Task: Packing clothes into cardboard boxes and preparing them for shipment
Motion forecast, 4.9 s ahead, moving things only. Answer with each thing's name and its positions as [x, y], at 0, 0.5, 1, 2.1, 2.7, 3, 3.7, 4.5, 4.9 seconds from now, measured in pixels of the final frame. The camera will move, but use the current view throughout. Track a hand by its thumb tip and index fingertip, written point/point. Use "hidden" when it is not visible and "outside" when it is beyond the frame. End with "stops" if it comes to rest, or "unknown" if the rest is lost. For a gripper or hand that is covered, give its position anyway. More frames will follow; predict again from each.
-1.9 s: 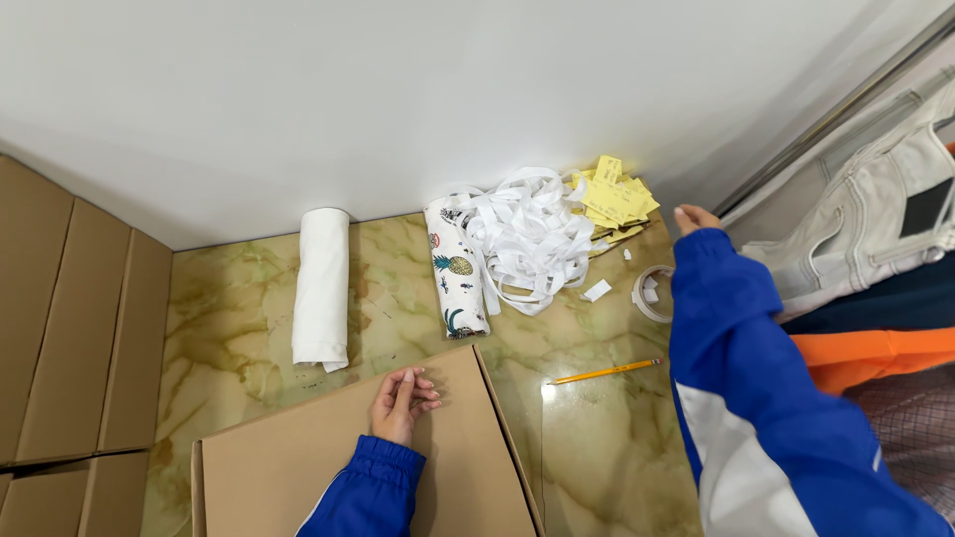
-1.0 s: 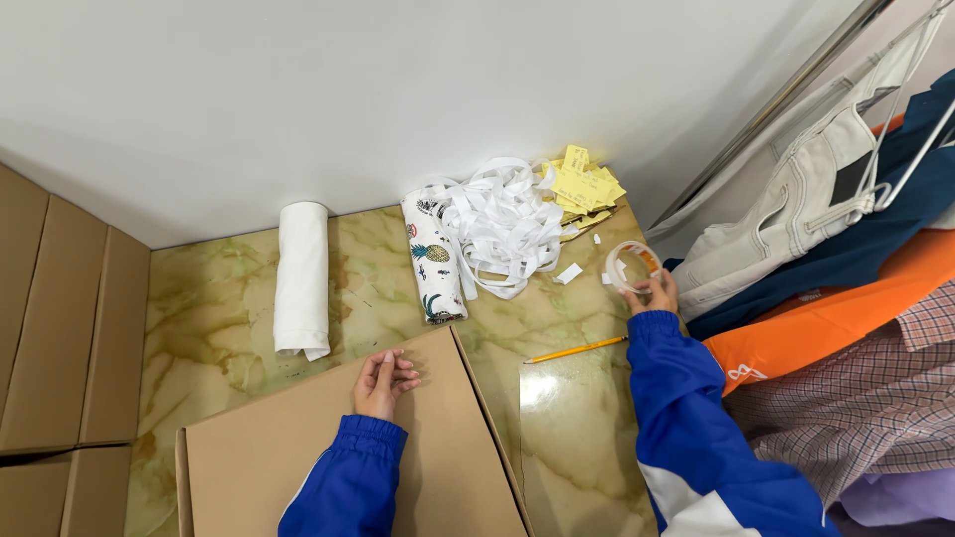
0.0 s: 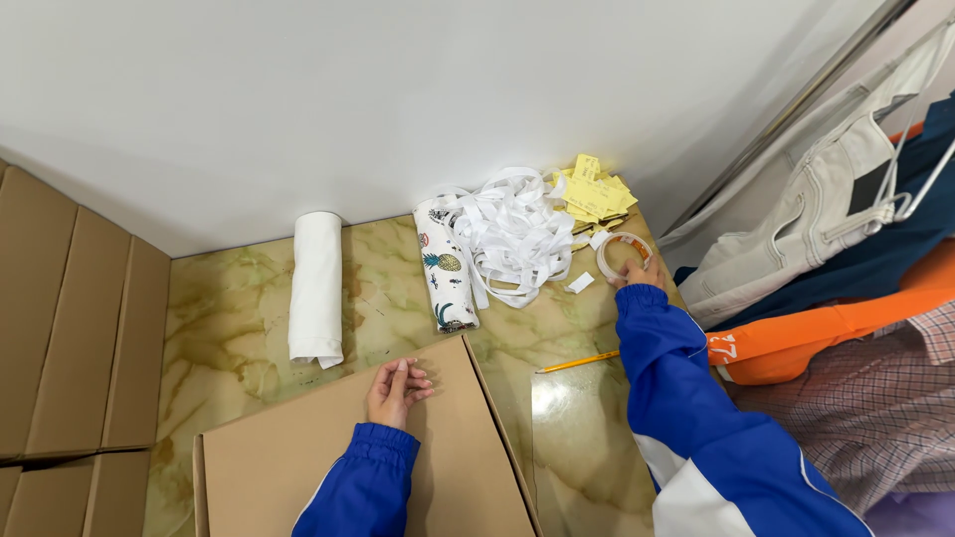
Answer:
small white paper scrap: [580, 282] [580, 282] [580, 278] [627, 257] stops
yellow pencil: [579, 362] [579, 362] [579, 362] [579, 362] [579, 362] [579, 362] [562, 301] [569, 284] [569, 284]
left hand: [401, 362]/[412, 361] [402, 360]/[411, 358] [402, 359]/[412, 357] [422, 362]/[426, 360] [360, 479]/[359, 472] [341, 505]/[341, 500] [342, 500]/[343, 500] [344, 490]/[345, 491] [340, 491]/[337, 492]
right hand: [615, 278]/[624, 275] [572, 303]/[584, 273] [577, 284]/[583, 282] [611, 300]/[616, 291] [558, 405]/[560, 385] [566, 378]/[572, 340] [552, 325]/[560, 288] [549, 326]/[566, 292] [577, 380]/[591, 342]

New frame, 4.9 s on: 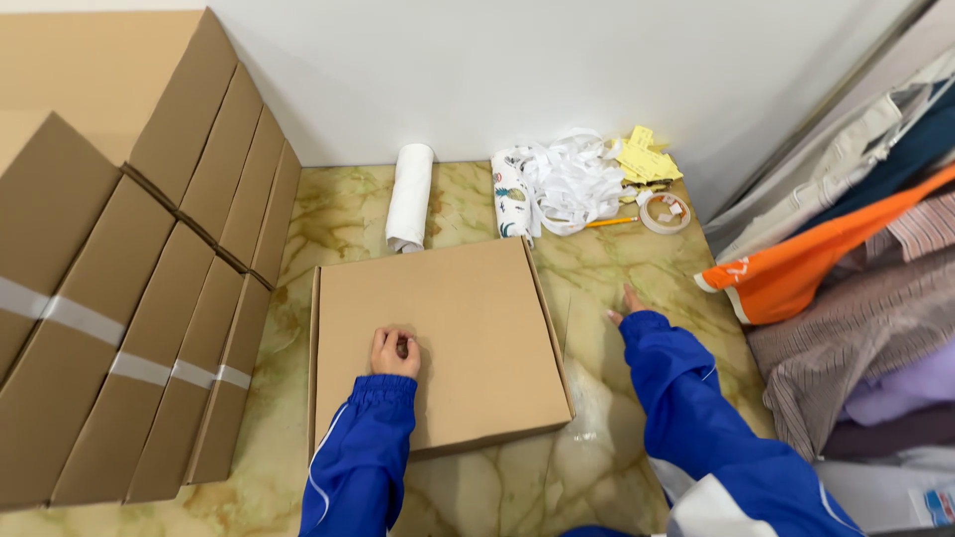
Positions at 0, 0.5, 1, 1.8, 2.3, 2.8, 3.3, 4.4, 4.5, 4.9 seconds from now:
brown cardboard mailer box: [436, 346] [436, 346] [462, 337] [465, 366] [453, 423] [442, 341] [447, 308] stops
left hand: [409, 337]/[407, 337] [397, 351]/[396, 337] [368, 406]/[321, 407] [361, 420]/[339, 425] [302, 395]/[301, 376] [215, 143]/[255, 158] [286, 177]/[297, 174] [407, 401]/[367, 380] stops
right hand: [607, 311]/[623, 283] [625, 368]/[647, 336] [574, 385]/[588, 387] [557, 459]/[596, 457] [624, 349]/[675, 337] [642, 147]/[660, 132] [575, 151]/[582, 143] [541, 390]/[555, 410] [532, 392]/[549, 386] [521, 400]/[556, 382]

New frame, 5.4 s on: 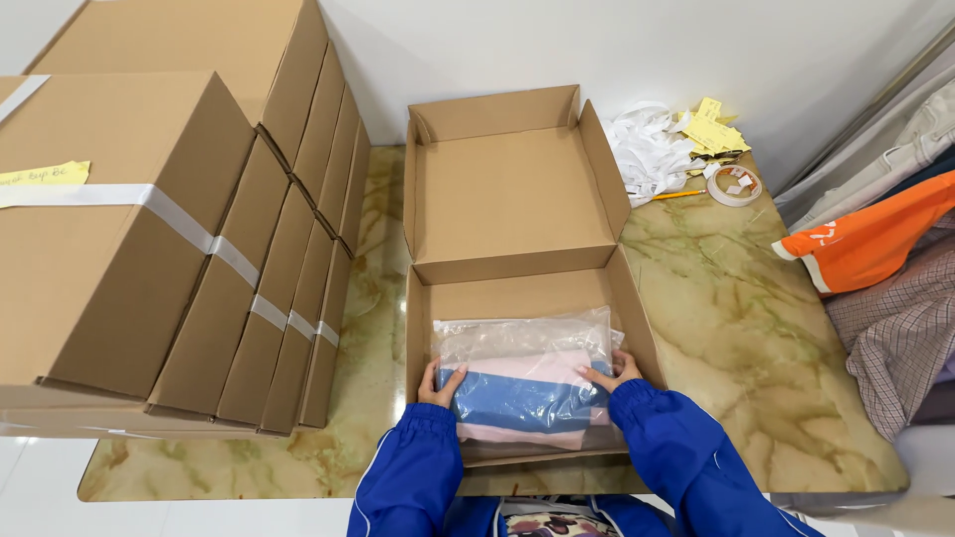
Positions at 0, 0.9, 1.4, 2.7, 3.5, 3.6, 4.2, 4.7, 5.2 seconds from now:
brown cardboard mailer box: [518, 265] [518, 265] [518, 265] [507, 276] [517, 286] [515, 289] [532, 335] [542, 330] [528, 314]
clear plastic bag with pink and blue garment: [522, 385] [706, 293] [728, 298] [757, 394] stops
left hand: [466, 364]/[444, 354] [491, 309]/[486, 291] [492, 312]/[496, 308] [392, 256]/[387, 260] [408, 298]/[400, 280] [418, 295]/[400, 278] [354, 221]/[302, 159] [326, 271]/[361, 231] [405, 374]/[412, 376]
right hand: [584, 368]/[618, 351] [755, 329]/[733, 328] [761, 331]/[784, 349] [621, 322]/[633, 304] [640, 208]/[647, 213] [635, 215]/[647, 236] [706, 181]/[772, 121] [749, 223]/[701, 217] [637, 347]/[626, 369]

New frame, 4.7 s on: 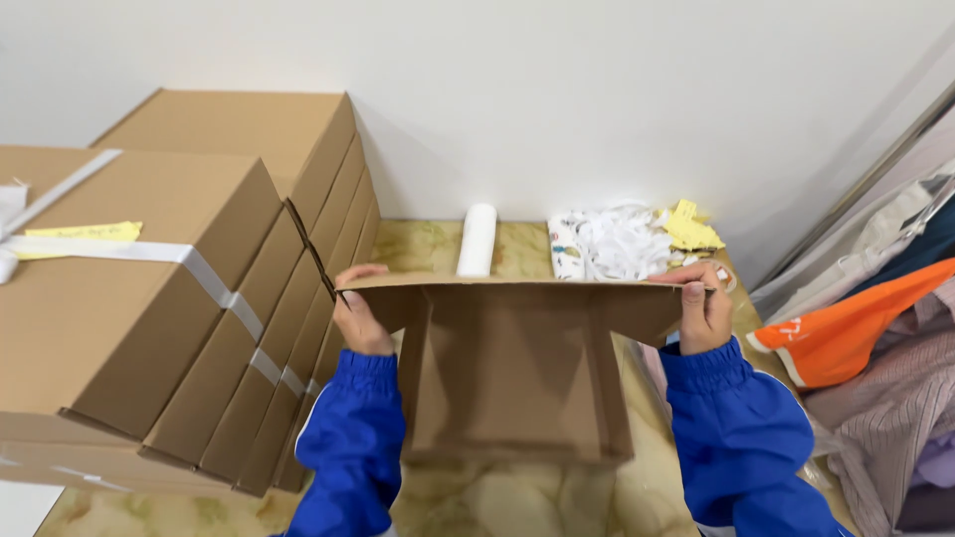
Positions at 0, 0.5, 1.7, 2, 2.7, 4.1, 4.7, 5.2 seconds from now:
brown cardboard mailer box: [518, 355] [514, 361] [516, 394] [518, 394] [519, 373] [518, 372] [514, 372] [496, 259]
left hand: [340, 297]/[373, 269] [394, 413]/[400, 419] [417, 433]/[398, 435] [419, 431]/[396, 442] [422, 433]/[398, 441] [407, 424]/[398, 437] [395, 419]/[399, 447] [322, 331]/[332, 317]
right hand: [699, 283]/[663, 279] [617, 404]/[607, 427] [611, 458]/[640, 434] [612, 455]/[645, 425] [453, 458]/[437, 435] [639, 414]/[639, 422] [630, 430]/[625, 427] [617, 342]/[601, 328]

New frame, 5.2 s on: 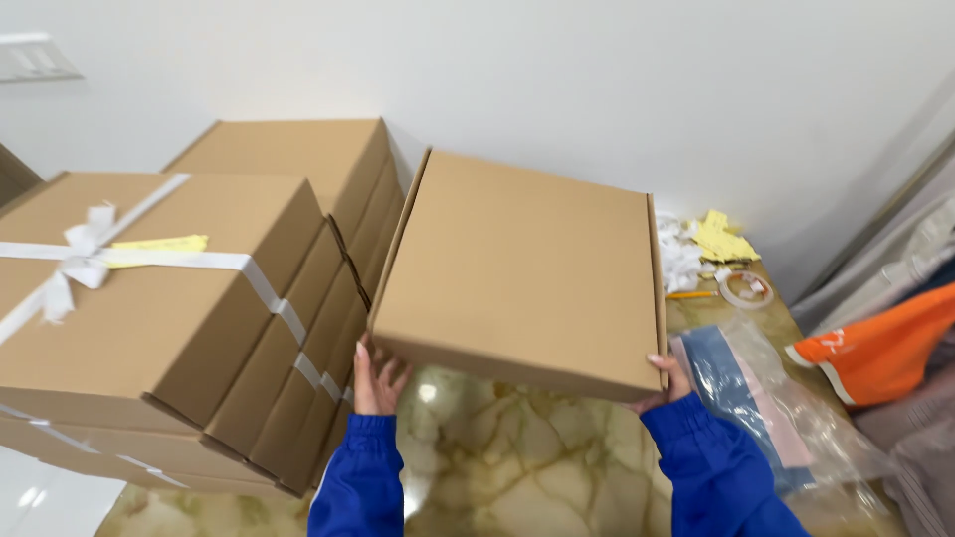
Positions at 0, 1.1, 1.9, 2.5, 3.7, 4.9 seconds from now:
brown cardboard mailer box: [522, 273] [358, 107] [271, 125] [259, 121] [239, 148] [239, 148]
left hand: [356, 341]/[365, 330] [364, 235]/[353, 216] [390, 232]/[372, 202] [391, 218]/[386, 187] [344, 208]/[337, 187] [426, 287]/[437, 280]
right hand: [647, 357]/[630, 344] [487, 155]/[486, 173] [427, 165]/[421, 175] [482, 193]/[468, 195] [472, 250]/[460, 250] [644, 327]/[646, 316]

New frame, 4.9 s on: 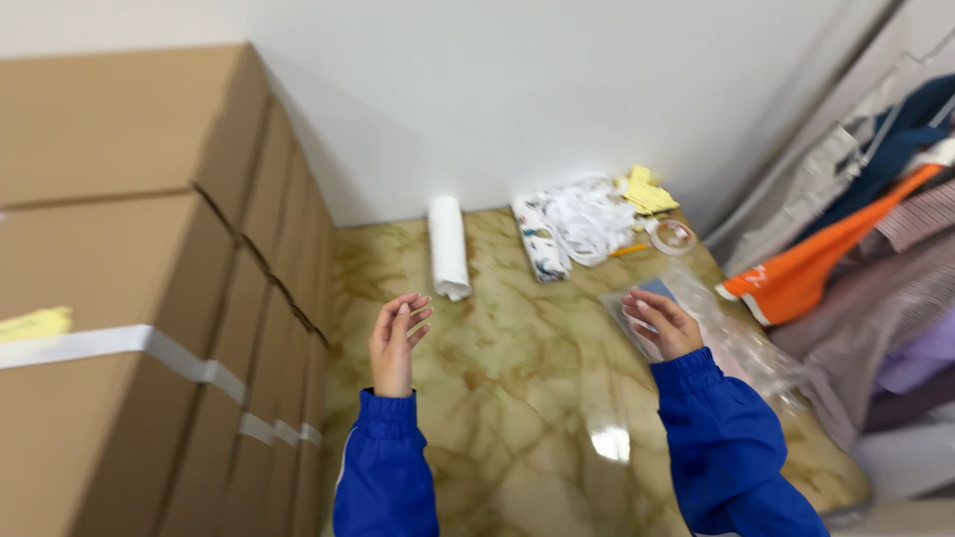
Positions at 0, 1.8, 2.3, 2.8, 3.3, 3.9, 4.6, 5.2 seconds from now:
clear plastic bag with pink and blue garment: [709, 336] [546, 416] [507, 430] [475, 434] [489, 435] [475, 435] [462, 419] [458, 422]
left hand: [405, 308]/[415, 297] [534, 405]/[480, 385] [407, 420]/[410, 421] [360, 455]/[348, 446] [483, 435]/[469, 420] [433, 431]/[404, 408] [393, 435]/[377, 416] [378, 432]/[369, 421]
right hand: [639, 305]/[636, 293] [570, 363]/[576, 349] [571, 407]/[580, 382] [571, 405]/[581, 394] [579, 394]/[575, 394] [488, 424]/[482, 403] [439, 397]/[449, 392] [405, 432]/[397, 438]

